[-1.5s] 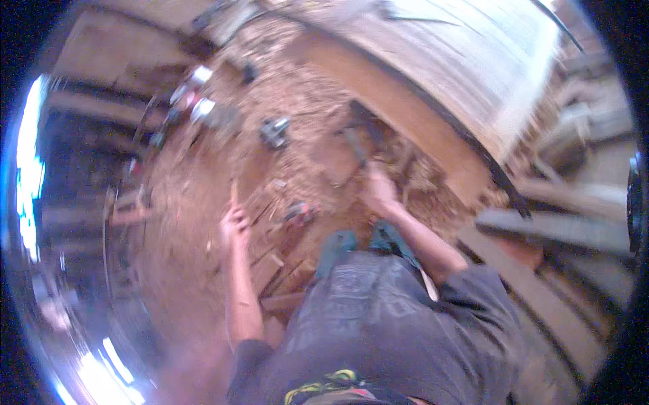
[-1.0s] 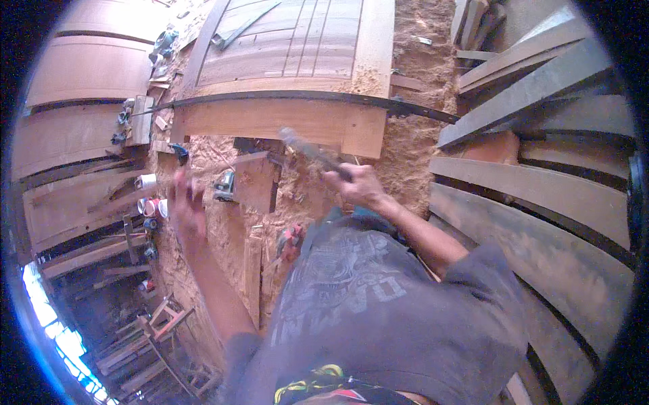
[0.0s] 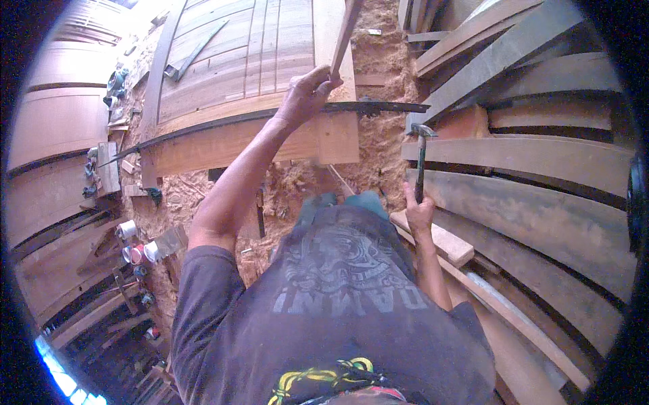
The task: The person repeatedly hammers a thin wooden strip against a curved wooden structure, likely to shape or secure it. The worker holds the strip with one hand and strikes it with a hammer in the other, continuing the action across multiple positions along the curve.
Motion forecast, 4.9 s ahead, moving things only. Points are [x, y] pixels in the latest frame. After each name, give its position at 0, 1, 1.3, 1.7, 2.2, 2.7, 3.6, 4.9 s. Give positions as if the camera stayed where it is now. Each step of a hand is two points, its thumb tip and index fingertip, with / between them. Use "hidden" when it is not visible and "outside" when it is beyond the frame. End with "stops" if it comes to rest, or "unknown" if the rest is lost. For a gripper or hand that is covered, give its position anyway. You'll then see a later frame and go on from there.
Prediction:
thin pointed wooden stick: [345, 36] [297, 39] [295, 40] [296, 40] [294, 39] [303, 34] [298, 37] [298, 37]
hammer with teal handle: [421, 160] hidden [422, 7] [414, 16] [422, 44] [464, 72] [444, 266] [425, 174]
left hand: [329, 82]/[331, 76] [331, 61]/[330, 59] [330, 58]/[328, 56] [331, 60]/[329, 59] [326, 61]/[324, 60] [329, 56]/[327, 55] [343, 136]/[350, 135] [284, 183]/[290, 163]

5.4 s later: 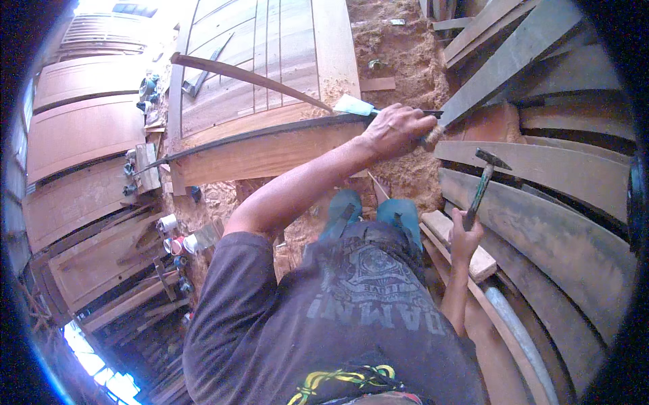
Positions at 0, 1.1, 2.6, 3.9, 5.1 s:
thin pointed wooden stick: [253, 79] [253, 79] [261, 209] [185, 300] [208, 210]
hammer with teal handle: [481, 187] [475, 142] [439, 160] [211, 147] [211, 147]
wide-bladed chisel: [383, 116] [374, 107] [306, 227] [211, 302] [261, 257]
left hand: [421, 136]/[427, 126] [404, 112]/[405, 104] [333, 257]/[304, 234] [214, 298]/[205, 298] [202, 220]/[203, 216]
right hand: [456, 209]/[457, 216] [461, 176]/[457, 184] [432, 186]/[434, 195] [216, 261]/[221, 262] [257, 245]/[261, 240]

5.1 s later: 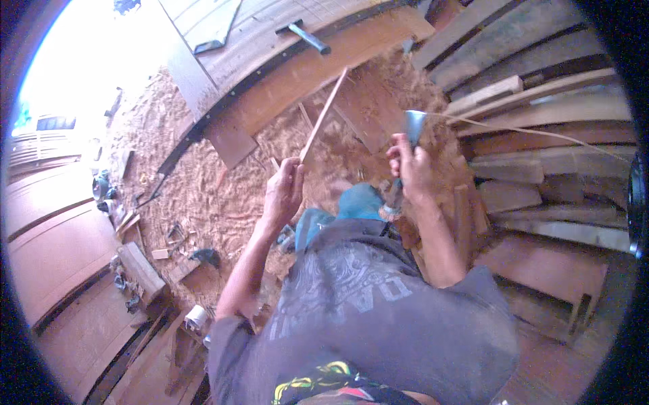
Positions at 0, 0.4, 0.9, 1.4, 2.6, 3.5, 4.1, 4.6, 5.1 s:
thin pointed wooden stick: [314, 132] [309, 135] [344, 143] [356, 146] [357, 165] [380, 158] [386, 185] [351, 167] [362, 178]
wide-bladed chisel: [408, 154] [421, 229] [439, 240] [452, 180] [398, 179] [392, 194] [480, 206] [388, 170] [378, 171]
left hand: [300, 169]/[298, 165] [308, 144]/[306, 142] [336, 159]/[337, 156] [348, 163]/[351, 166] [350, 137]/[363, 144] [372, 144]/[380, 151] [373, 189]/[373, 179] [352, 144]/[361, 157] [360, 148]/[367, 165]
right hand: [399, 136]/[391, 142] [428, 208]/[417, 207] [455, 219]/[444, 215] [427, 190]/[435, 175] [392, 192]/[402, 178] [368, 226]/[376, 216] [463, 231]/[465, 230] [384, 188]/[393, 166] [380, 188]/[384, 172]

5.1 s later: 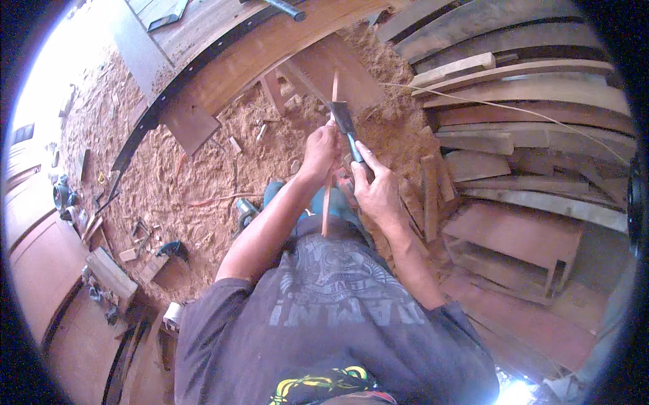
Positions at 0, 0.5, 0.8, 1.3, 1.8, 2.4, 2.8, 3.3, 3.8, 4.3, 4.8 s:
wide-bladed chisel: [353, 144] [354, 100] [351, 95] [351, 106] [350, 126] [347, 127] [348, 129] [354, 99] [350, 136] [355, 110] [350, 121]
left hand: [332, 120]/[339, 138] [335, 125]/[340, 142] [336, 127]/[341, 143] [337, 127]/[343, 143] [337, 126]/[340, 142] [335, 123]/[340, 138] [335, 128]/[341, 141] [338, 135]/[349, 150] [336, 133]/[342, 149] [338, 137]/[343, 151] [328, 130]/[342, 144]
right hand: [357, 162]/[359, 145] [353, 114]/[358, 102] [349, 105]/[353, 95] [353, 123]/[357, 107] [350, 144]/[354, 125] [345, 147]/[351, 128] [347, 148]/[352, 129] [350, 116]/[358, 102] [348, 151]/[354, 130] [353, 126]/[359, 109] [347, 140]/[353, 123]

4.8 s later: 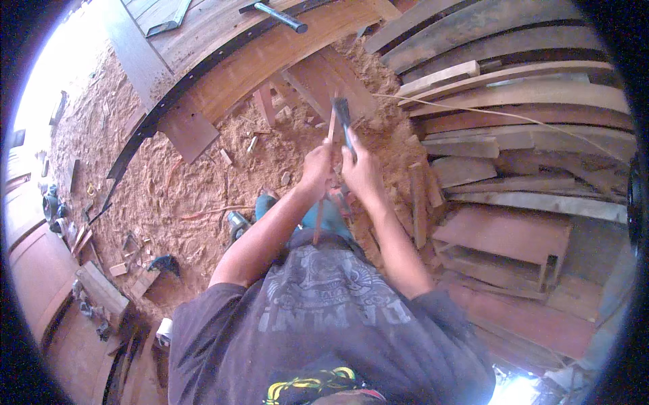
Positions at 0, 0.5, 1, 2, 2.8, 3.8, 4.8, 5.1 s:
thin pointed wooden stick: [326, 166] [332, 169] [330, 170] [331, 175] [332, 171] [336, 175] [335, 177] [340, 181]
wide-bladed chisel: [347, 132] [351, 124] [352, 124] [353, 129] [353, 124] [355, 149] [358, 136] [360, 133]
left hand: [325, 140]/[337, 154] [334, 148]/[342, 166] [333, 148]/[339, 165] [331, 149]/[340, 160] [336, 151]/[340, 165] [339, 149]/[344, 167] [337, 149]/[347, 166] [341, 150]/[349, 168]
right hand: [345, 150]/[349, 133] [348, 139]/[354, 122] [348, 141]/[354, 124] [350, 144]/[356, 127] [350, 141]/[355, 124] [351, 162]/[358, 143] [354, 158]/[359, 139] [355, 158]/[361, 138]

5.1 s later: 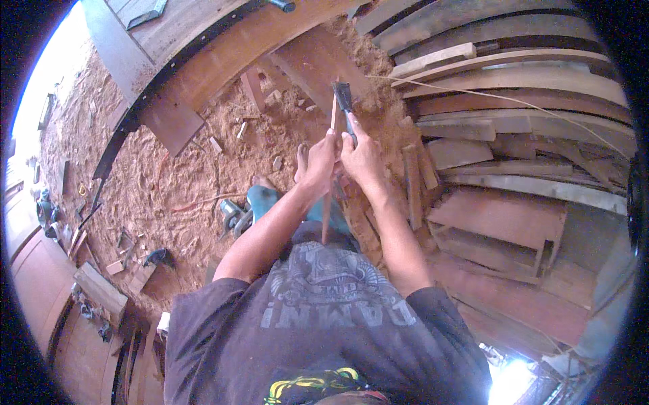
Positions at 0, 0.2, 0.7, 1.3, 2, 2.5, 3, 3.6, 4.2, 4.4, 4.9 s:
wide-bladed chisel: [348, 113] [345, 140] [348, 103] [346, 131] [348, 113] [352, 144] [351, 107] [351, 101] [348, 131] [351, 110] [347, 118]
right hand: [344, 140]/[349, 119] [342, 153]/[347, 133] [344, 121]/[350, 104] [343, 146]/[349, 127] [344, 135]/[350, 115] [349, 156]/[354, 134] [347, 127]/[353, 106] [346, 124]/[351, 107] [345, 146]/[351, 125] [350, 130]/[356, 112] [346, 139]/[352, 119]

